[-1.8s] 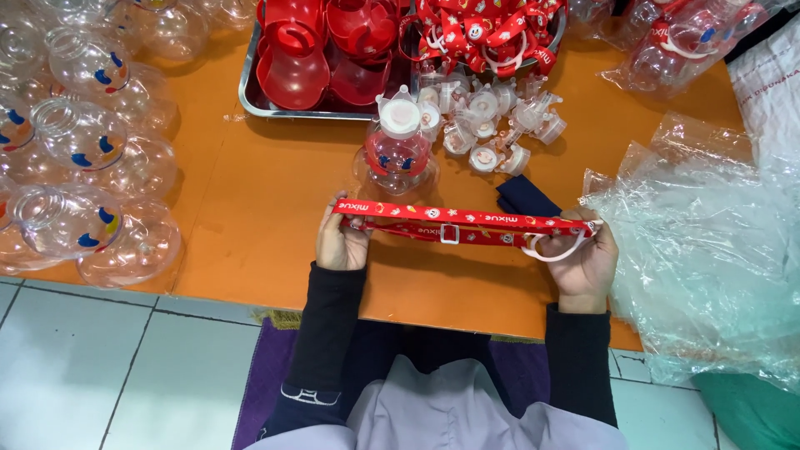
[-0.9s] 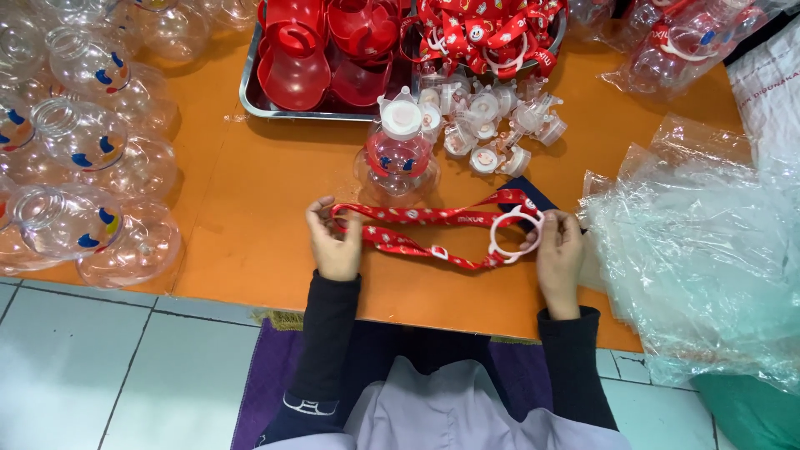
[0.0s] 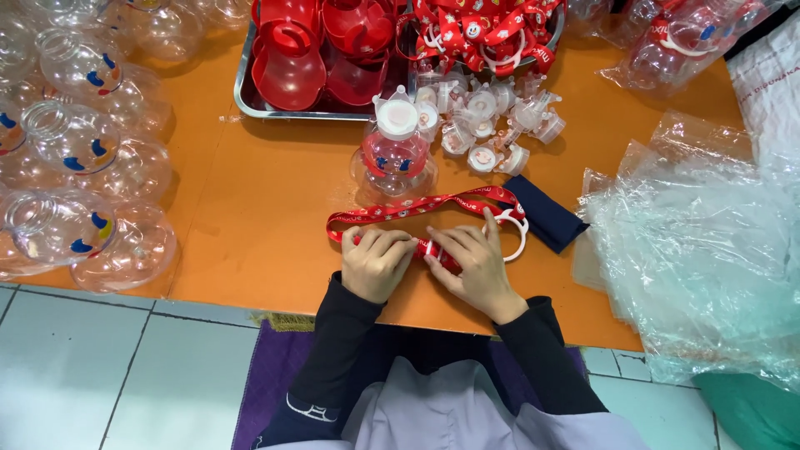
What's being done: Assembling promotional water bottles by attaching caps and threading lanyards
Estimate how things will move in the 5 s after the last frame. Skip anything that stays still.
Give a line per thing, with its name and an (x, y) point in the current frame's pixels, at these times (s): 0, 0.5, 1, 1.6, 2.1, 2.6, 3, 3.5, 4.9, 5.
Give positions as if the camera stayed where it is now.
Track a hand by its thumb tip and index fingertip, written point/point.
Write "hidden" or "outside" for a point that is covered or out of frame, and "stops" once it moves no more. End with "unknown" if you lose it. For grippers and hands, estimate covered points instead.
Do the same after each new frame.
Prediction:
red printed lanyard with white ring: (428, 228) (434, 226) (436, 228) (432, 235) (428, 232) (428, 232) (427, 232) (427, 234) (455, 241) (462, 243)
left hand: (410, 237)/(413, 245) (392, 225)/(393, 231) (392, 238)/(400, 244) (404, 241)/(392, 228) (432, 263)/(420, 243) (428, 264)/(424, 251) (419, 260)/(418, 244) (411, 262)/(407, 249) (432, 273)/(428, 243) (458, 266)/(456, 221)
right hand: (426, 255)/(428, 232) (454, 251)/(455, 234) (498, 218)/(515, 216) (491, 223)/(503, 217) (477, 259)/(452, 236) (450, 267)/(445, 241) (443, 264)/(445, 243) (464, 258)/(480, 214) (541, 207)/(529, 197) (535, 212)/(526, 201)

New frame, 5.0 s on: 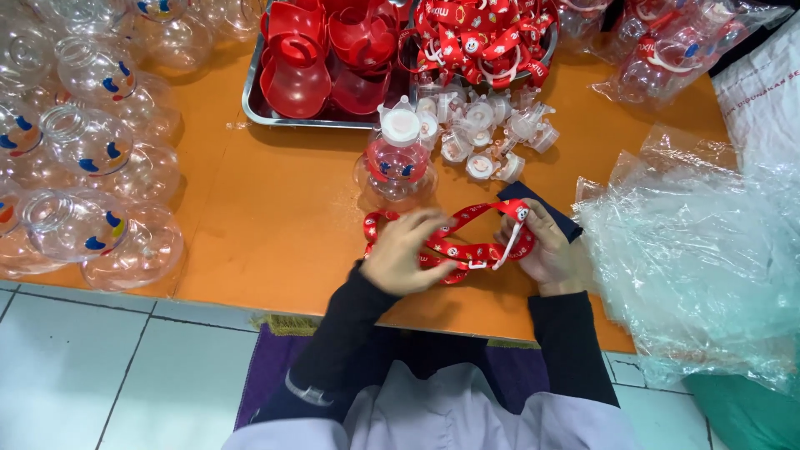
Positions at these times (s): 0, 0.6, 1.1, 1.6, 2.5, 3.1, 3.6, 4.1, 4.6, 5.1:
red printed lanyard with white ring: (460, 244) (447, 247) (447, 242) (447, 238) (438, 233) (458, 239) (448, 239) (459, 239) (519, 228) (519, 224)
left hand: (456, 264)/(455, 221) (500, 283)/(491, 252) (420, 223)/(420, 217) (393, 215)/(397, 201) (343, 210)/(345, 197) (362, 245)/(360, 194) (353, 227)/(357, 216) (385, 246)/(391, 226) (388, 219)/(364, 184) (423, 183)/(370, 125)
right hand: (530, 214)/(521, 204) (502, 214)/(492, 209) (478, 246)/(467, 218) (526, 234)/(522, 220) (517, 226)/(521, 205) (559, 229)/(552, 206) (541, 230)/(540, 213) (545, 219)/(549, 215) (595, 213)/(604, 194) (582, 193)/(594, 193)

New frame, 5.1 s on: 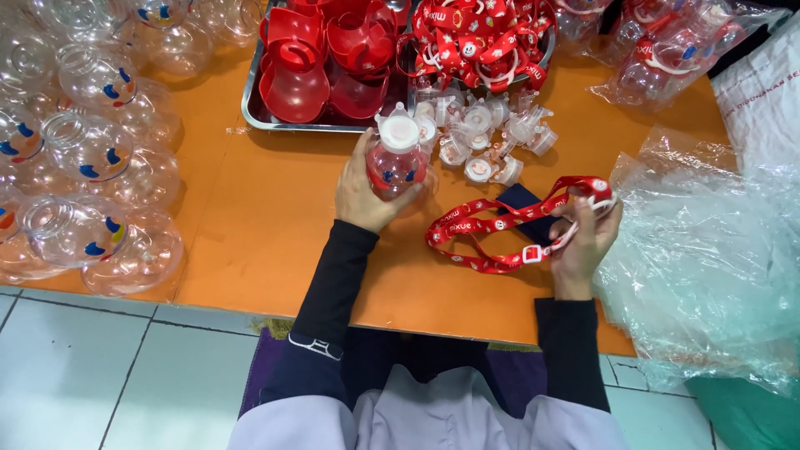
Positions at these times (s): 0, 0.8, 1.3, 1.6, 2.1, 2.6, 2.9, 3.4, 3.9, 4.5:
red printed lanyard with white ring: (519, 228) (470, 189) (462, 177) (412, 167) (407, 190) (409, 196) (433, 206) (441, 209) (431, 209) (442, 212)
clear snowman bottle with white crown cap: (396, 166) (431, 220) stops
left hand: (423, 187)/(370, 129) (444, 244)/(416, 178) (450, 249)/(416, 177) (449, 245)/(415, 180) (444, 242)/(416, 194) (368, 226)/(361, 194) (433, 208)/(440, 172) (429, 205)/(435, 198) (385, 207)/(393, 170) (418, 188)/(403, 196)
right hand: (582, 197)/(593, 196) (426, 156)/(429, 119) (426, 128)/(443, 114) (423, 167)/(429, 154) (419, 205)/(414, 180) (421, 205)/(419, 184) (431, 211)/(432, 179) (463, 209)/(462, 201) (490, 194)/(477, 167) (474, 201)/(471, 203)

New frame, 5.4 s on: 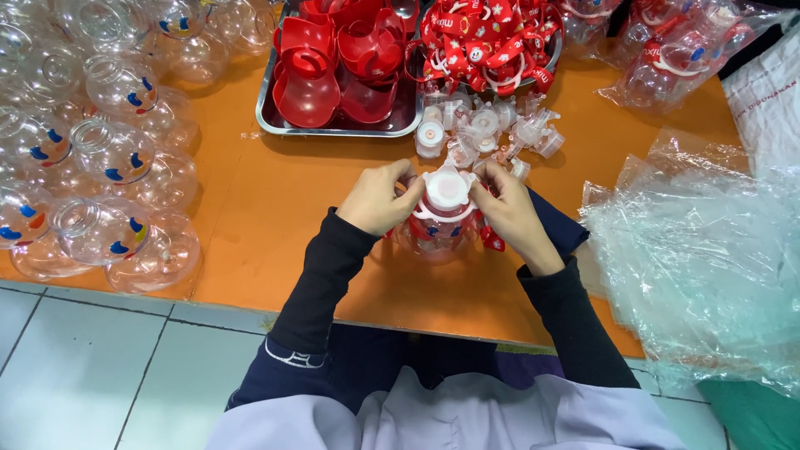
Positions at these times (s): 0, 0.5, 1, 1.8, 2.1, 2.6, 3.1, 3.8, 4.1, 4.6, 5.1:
red printed lanyard with white ring: (448, 215) (449, 212) (445, 212) (443, 223) (435, 222) (426, 233) (424, 231) (426, 232) (426, 232) (428, 232) (425, 238)
clear snowman bottle with white crown cap: (439, 221) (439, 221) (439, 221) (439, 221) (439, 221) (444, 229) (444, 230) (448, 231) stops
left hand: (427, 178)/(414, 192) (422, 176)/(407, 189) (413, 173)/(401, 190) (412, 190)/(414, 211) (415, 192)/(426, 161) (410, 205)/(434, 182) (455, 259)/(426, 187) (455, 257)/(430, 193) (460, 258)/(434, 193) (443, 217)/(439, 196) (440, 234)/(445, 195)
right hand: (472, 181)/(472, 188) (467, 176)/(467, 194) (469, 177)/(471, 184) (474, 188)/(479, 196) (470, 186)/(473, 193) (472, 192)/(474, 199) (476, 192)/(484, 178) (449, 257)/(481, 209) (455, 254)/(479, 224) (457, 258)/(482, 232) (451, 260)/(484, 239)

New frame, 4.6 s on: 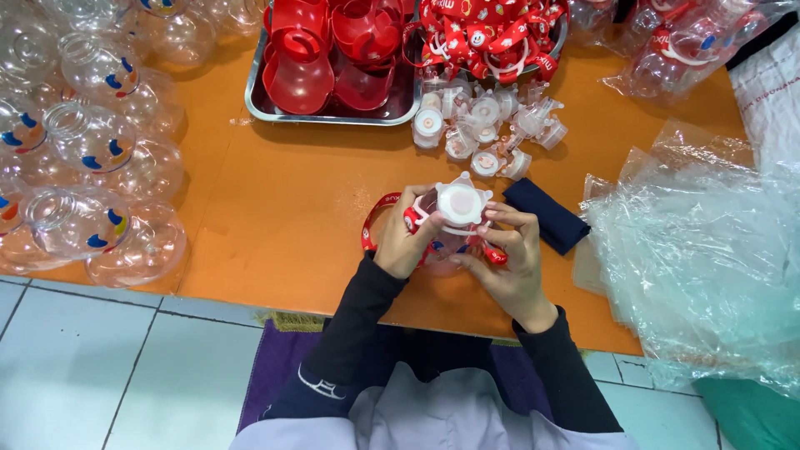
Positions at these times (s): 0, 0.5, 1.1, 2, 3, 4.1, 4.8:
red printed lanyard with white ring: (425, 229) (422, 236) (415, 241) (412, 242) (410, 236) (423, 234) (420, 229)
left hand: (442, 214)/(437, 191) (438, 231)/(444, 190) (427, 241)/(443, 180) (421, 248)/(436, 185) (455, 265)/(440, 184) (444, 260)/(426, 178) (424, 239)/(418, 189)
right hand: (455, 256)/(482, 230) (449, 259)/(483, 237) (450, 259)/(479, 245) (449, 260)/(479, 243) (448, 256)/(473, 239) (462, 255)/(469, 244) (474, 258)/(475, 246)

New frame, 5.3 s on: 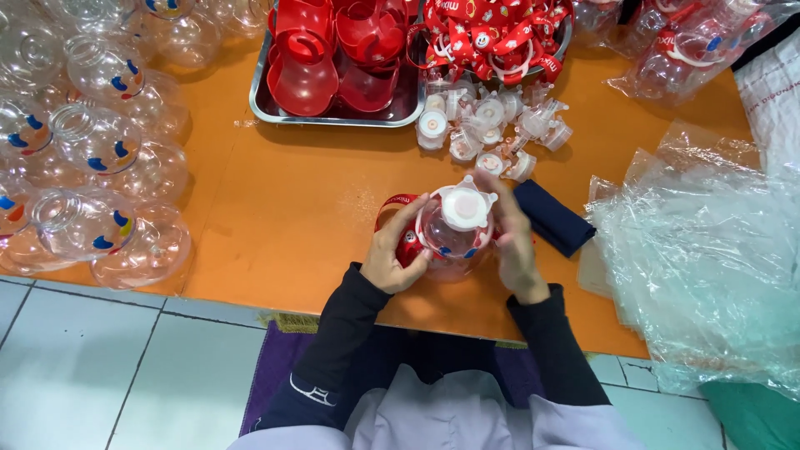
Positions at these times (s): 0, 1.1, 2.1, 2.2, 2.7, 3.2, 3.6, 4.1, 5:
red printed lanyard with white ring: (410, 233) (422, 231) (474, 254) (475, 254) (468, 244) (434, 226) (427, 223) (422, 226) (417, 229)
clear snowman bottle with white crown cap: (454, 233) (457, 230) (455, 227) (460, 227) (464, 228) (467, 226) (472, 227) (467, 226) (466, 229)
left hand: (436, 252)/(430, 195) (458, 264)/(418, 187) (484, 246)/(448, 188) (487, 248)/(453, 188) (449, 221)/(455, 187) (423, 218)/(428, 198) (429, 234)/(426, 221) (417, 241)/(407, 221) (426, 214)/(405, 230)
right hand: (507, 236)/(482, 166) (496, 233)/(487, 215) (504, 244)/(518, 265) (507, 248)/(520, 267) (530, 240)/(532, 189) (438, 251)/(498, 192) (445, 249)/(503, 191) (441, 248)/(497, 190) (444, 250)/(493, 191)

